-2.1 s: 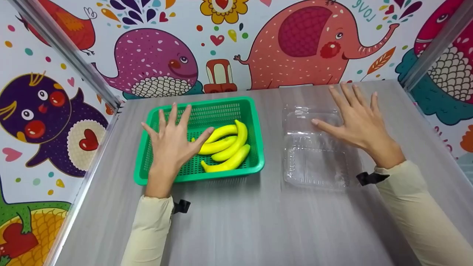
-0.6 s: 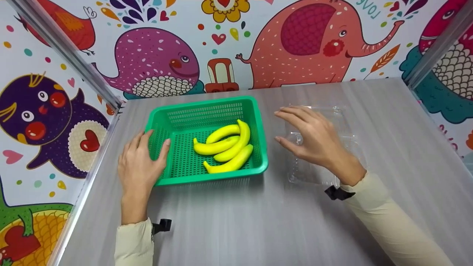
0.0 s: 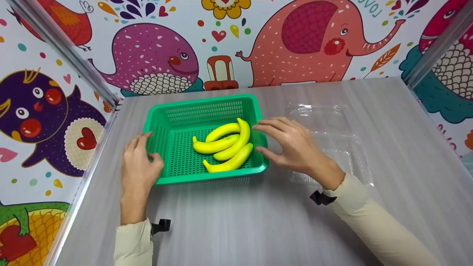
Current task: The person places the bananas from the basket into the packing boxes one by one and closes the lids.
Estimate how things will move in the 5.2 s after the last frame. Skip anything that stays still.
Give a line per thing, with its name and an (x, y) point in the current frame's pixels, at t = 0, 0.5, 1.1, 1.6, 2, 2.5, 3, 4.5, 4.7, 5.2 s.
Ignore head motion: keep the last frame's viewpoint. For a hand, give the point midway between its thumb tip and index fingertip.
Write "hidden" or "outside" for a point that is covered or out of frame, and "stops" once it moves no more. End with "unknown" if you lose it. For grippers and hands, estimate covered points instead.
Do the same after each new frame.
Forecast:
yellow banana: (233, 163) (233, 163) (233, 163) (233, 163) (229, 165) (229, 165) (228, 165) (223, 144) (230, 142) (246, 143)
right hand: (255, 143) (243, 146) (226, 152) (225, 160) (228, 167) (230, 166) (231, 165) (231, 148) (239, 148) (254, 149)

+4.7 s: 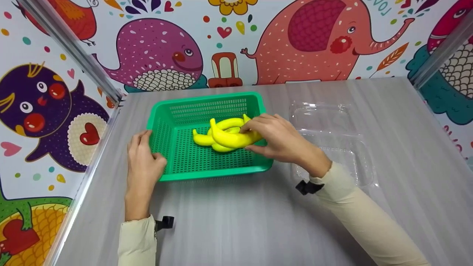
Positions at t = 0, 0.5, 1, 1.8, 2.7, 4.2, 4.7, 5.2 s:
yellow banana: (235, 140) (251, 140) (278, 142) (308, 149) (321, 158) (320, 156) (325, 156) (325, 156)
right hand: (244, 146) (259, 147) (285, 150) (312, 156) (327, 165) (327, 164) (319, 162) (302, 165)

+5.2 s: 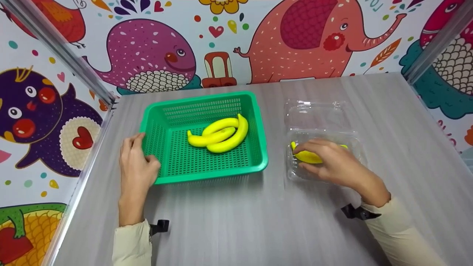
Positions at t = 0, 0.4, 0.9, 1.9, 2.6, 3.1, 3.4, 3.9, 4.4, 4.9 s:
yellow banana: (234, 140) (234, 140) (234, 140) (234, 140) (226, 146) (230, 152) (231, 154) (228, 150) (222, 145) (225, 138)
right hand: (297, 164) (272, 162) (241, 160) (223, 150) (224, 151) (230, 151) (233, 153) (228, 151) (220, 148) (222, 144)

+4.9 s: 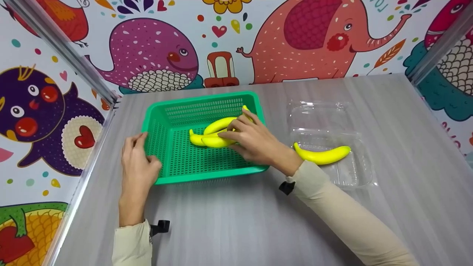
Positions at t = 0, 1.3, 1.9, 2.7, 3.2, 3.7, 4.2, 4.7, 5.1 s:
yellow banana: (228, 138) (295, 136) (319, 144) (319, 149) (320, 149) (320, 152) (328, 151) stops
right hand: (224, 145) (286, 142) (310, 150) (314, 153) (313, 155) (312, 156) (310, 151) (303, 150) (291, 153)

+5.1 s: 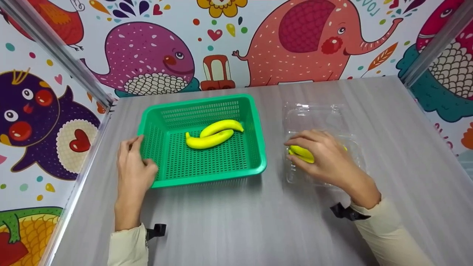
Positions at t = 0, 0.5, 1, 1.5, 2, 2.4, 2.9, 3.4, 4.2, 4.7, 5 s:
yellow banana: (209, 141) (209, 141) (209, 141) (209, 141) (209, 141) (209, 141) (208, 142) (216, 151) (209, 148) (213, 138) (219, 138)
right hand: (286, 156) (261, 152) (237, 148) (227, 148) (216, 148) (215, 148) (215, 151) (221, 153) (215, 152) (222, 144) (230, 143)

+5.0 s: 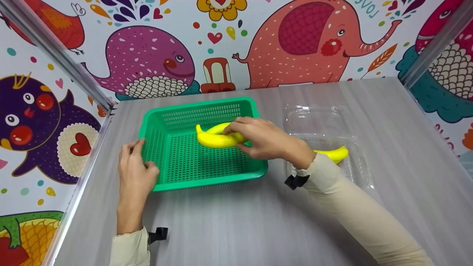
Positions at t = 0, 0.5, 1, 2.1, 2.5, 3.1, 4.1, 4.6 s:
yellow banana: (220, 140) (236, 144) (264, 143) (298, 158) (309, 162) (317, 171) (313, 178) (313, 178)
right hand: (230, 145) (248, 150) (275, 149) (310, 164) (319, 168) (326, 176) (319, 173) (305, 162)

